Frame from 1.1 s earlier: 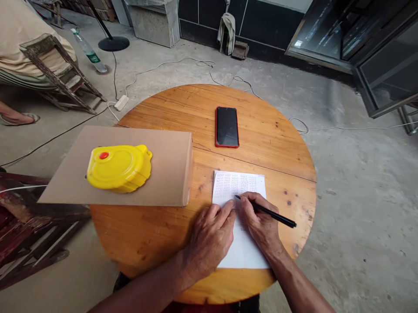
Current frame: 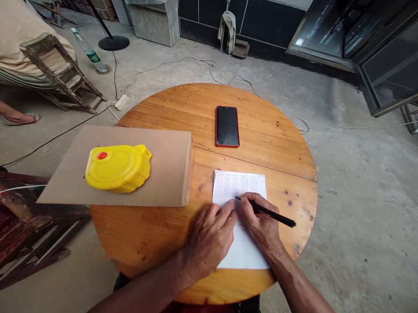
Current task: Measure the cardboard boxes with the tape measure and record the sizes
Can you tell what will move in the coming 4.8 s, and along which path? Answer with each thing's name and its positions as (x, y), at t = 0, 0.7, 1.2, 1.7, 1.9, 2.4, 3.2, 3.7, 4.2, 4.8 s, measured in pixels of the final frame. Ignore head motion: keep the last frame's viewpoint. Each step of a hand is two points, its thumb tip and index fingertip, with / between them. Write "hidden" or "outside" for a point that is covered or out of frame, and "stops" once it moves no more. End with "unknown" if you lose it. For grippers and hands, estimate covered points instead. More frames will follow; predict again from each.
black pen: (266, 211) (267, 210) (266, 211) (270, 210) (269, 210) (268, 210) (284, 208) (246, 211) (263, 225) (263, 225)
left hand: (228, 224)/(239, 211) (227, 224)/(239, 212) (228, 224)/(240, 212) (228, 224)/(238, 212) (227, 224)/(239, 213) (228, 224)/(239, 212) (228, 224)/(238, 214) (225, 240)/(235, 226) (216, 273)/(223, 255) (152, 296)/(167, 282)
right hand: (244, 198)/(240, 203) (245, 197)/(241, 201) (244, 198)/(241, 202) (247, 197)/(244, 200) (246, 196)/(243, 200) (246, 197)/(242, 200) (262, 191)/(259, 187) (267, 210)/(248, 192) (268, 225)/(255, 206) (100, 189)/(107, 135)

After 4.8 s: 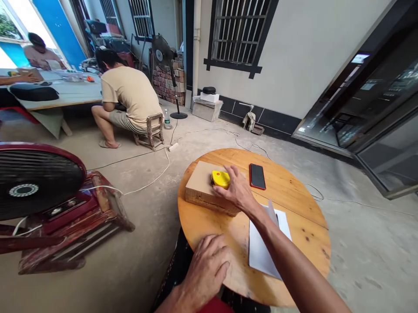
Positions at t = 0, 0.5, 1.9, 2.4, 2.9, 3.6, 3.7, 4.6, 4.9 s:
yellow tape measure: (221, 179) (224, 257) outside outside outside (299, 312) (294, 306) (267, 220) (284, 229)
brown cardboard box: (210, 188) (210, 188) (210, 188) (215, 187) (210, 186) (211, 217) (214, 219) (218, 220) (214, 219)
left hand: (221, 262)/(231, 254) (202, 240)/(205, 229) (230, 246)/(225, 252) (197, 192)/(189, 182) (202, 187)/(191, 176) (187, 232)/(174, 210) (182, 229)/(171, 206) (189, 212)/(181, 200) (189, 210)/(180, 200)
right hand: (217, 187)/(223, 168) (215, 277)/(222, 231) outside unknown

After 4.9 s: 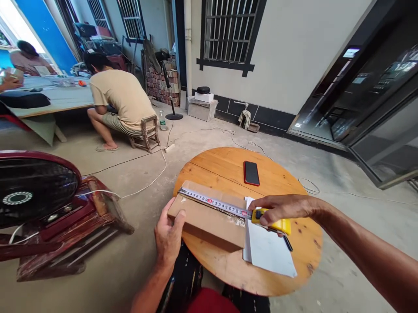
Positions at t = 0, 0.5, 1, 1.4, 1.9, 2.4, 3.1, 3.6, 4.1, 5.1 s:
yellow tape measure: (272, 221) (272, 221) (255, 303) (246, 302) (251, 298) (260, 221) (251, 252) (228, 293) (226, 298) (226, 310)
brown cardboard box: (209, 217) (209, 217) (210, 217) (208, 202) (210, 202) (208, 201) (205, 206) (212, 205) (212, 204) (203, 198)
left hand: (182, 208)/(174, 199) (182, 209)/(174, 199) (186, 224)/(180, 202) (187, 216)/(182, 204) (185, 217)/(182, 204) (186, 221)/(177, 205) (184, 221)/(177, 203) (188, 221)/(183, 205) (188, 221)/(183, 205) (191, 234)/(184, 226)
right hand: (264, 225)/(249, 220) (266, 222)/(252, 218) (246, 277)/(236, 280) (243, 268)/(228, 269) (245, 258)/(231, 277) (259, 211)/(254, 203) (249, 225)/(235, 228) (232, 257)/(218, 275) (225, 268)/(213, 267) outside/(221, 280)

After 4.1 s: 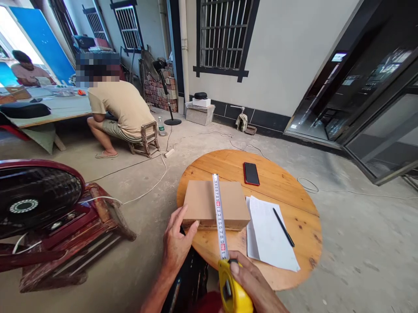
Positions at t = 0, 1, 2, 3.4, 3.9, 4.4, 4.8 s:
black pen: (283, 227) (283, 227) (283, 227) (303, 230) (302, 225) (290, 226) (288, 224)
yellow tape measure: (234, 290) (233, 302) (200, 191) (204, 183) stops
brown cardboard box: (216, 204) (205, 197) stops
left hand: (194, 220)/(188, 205) (198, 231)/(190, 225) unknown
right hand: (232, 259)/(220, 262) outside/(228, 274) (197, 198)/(209, 187) (302, 229)/(300, 226) (297, 219)/(291, 218) (282, 217)/(278, 220) (276, 215)/(273, 216)

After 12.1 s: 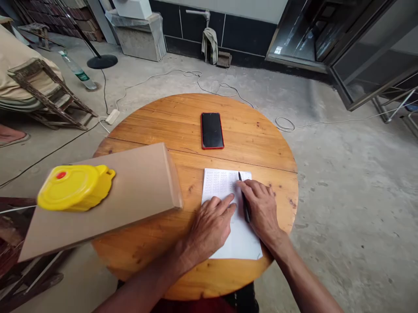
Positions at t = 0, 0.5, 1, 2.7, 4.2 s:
black pen: (244, 198) (253, 200) stops
smartphone in red case: (212, 130) (212, 130) (212, 130) (212, 130) (224, 146)
left hand: (226, 218)/(236, 208) (207, 252)/(215, 233) (206, 264)/(214, 240) outside/(312, 284) (222, 232)/(221, 207)
right hand: (247, 195)/(237, 183) (252, 216)/(239, 203) (264, 213)/(252, 199) unknown

